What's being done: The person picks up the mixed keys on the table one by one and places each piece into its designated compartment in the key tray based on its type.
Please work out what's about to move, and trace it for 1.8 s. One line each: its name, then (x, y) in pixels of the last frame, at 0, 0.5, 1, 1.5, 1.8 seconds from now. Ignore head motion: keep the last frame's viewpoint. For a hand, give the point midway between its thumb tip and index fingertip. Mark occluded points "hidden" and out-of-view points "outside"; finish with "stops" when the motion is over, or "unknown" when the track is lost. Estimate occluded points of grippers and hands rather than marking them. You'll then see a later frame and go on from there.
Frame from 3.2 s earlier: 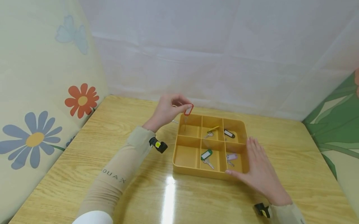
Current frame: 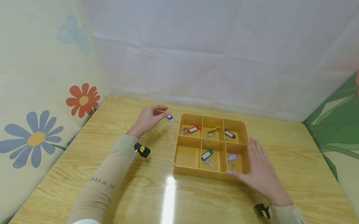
left hand: (163, 111) (160, 113) (158, 110) (159, 105) unknown

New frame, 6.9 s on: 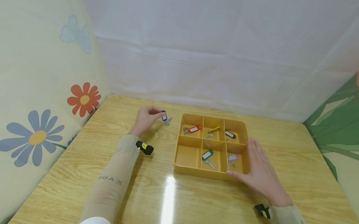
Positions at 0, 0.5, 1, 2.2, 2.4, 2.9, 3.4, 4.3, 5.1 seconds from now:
key with blue tag: (165, 118) (165, 117) (165, 117) (166, 116) (167, 115) (168, 115) (171, 115) (177, 120) (183, 128)
left hand: (158, 113) (158, 112) (158, 112) (159, 109) (160, 109) (163, 107) (166, 107) (173, 112) (180, 121)

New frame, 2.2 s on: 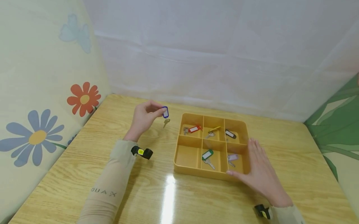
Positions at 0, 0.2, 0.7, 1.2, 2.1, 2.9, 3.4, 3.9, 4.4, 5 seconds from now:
key with blue tag: (166, 116) (167, 115) (168, 115) (171, 115) (177, 120) (183, 129) (189, 137) (190, 146) (188, 153) (188, 153)
left hand: (159, 109) (160, 108) (163, 106) (166, 107) (173, 112) (180, 121) (187, 130) (189, 135) (184, 133) (177, 142)

